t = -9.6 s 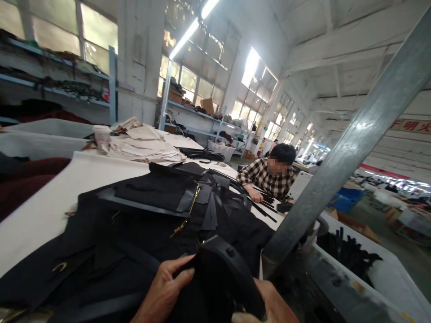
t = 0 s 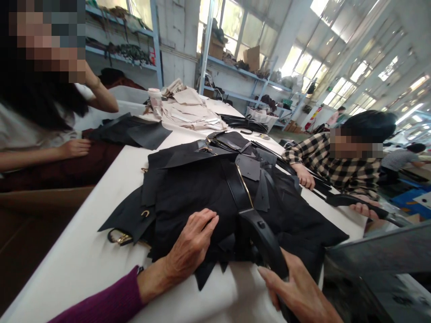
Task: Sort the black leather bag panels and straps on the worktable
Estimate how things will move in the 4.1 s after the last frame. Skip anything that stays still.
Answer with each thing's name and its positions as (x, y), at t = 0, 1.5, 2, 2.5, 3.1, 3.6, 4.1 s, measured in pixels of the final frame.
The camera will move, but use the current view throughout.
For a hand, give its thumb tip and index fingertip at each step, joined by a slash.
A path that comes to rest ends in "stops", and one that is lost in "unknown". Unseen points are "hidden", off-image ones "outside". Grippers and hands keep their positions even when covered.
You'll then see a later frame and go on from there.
black curved handheld tool: (265, 244) hidden hidden (325, 306) (275, 268) (275, 252) (276, 222)
black bag panel with gold zipper: (199, 197) (198, 210) (200, 209) (214, 201) (210, 201) (202, 195) (195, 195)
left hand: (208, 230)/(221, 218) (223, 261)/(236, 254) (241, 229)/(239, 229) (247, 222)/(242, 227) (246, 222)/(241, 229) (228, 209)/(231, 222) (221, 207)/(225, 221)

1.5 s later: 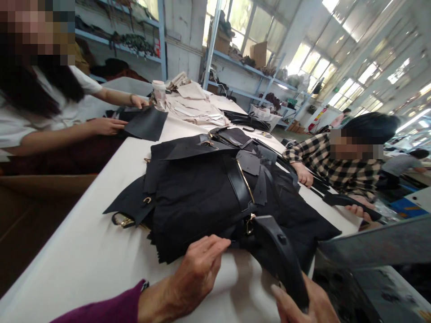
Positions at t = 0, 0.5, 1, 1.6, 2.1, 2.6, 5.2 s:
black curved handheld tool: hidden hidden (313, 290) (269, 255) (269, 241) (272, 213) hidden
black bag panel with gold zipper: (199, 197) (201, 198) (214, 190) (211, 190) (203, 184) (197, 185) (209, 176)
left hand: (220, 246)/(233, 240) (239, 220)/(237, 220) (244, 213)/(239, 217) (244, 212)/(239, 219) (227, 199)/(229, 212) (220, 197)/(224, 211) (224, 228)/(225, 217)

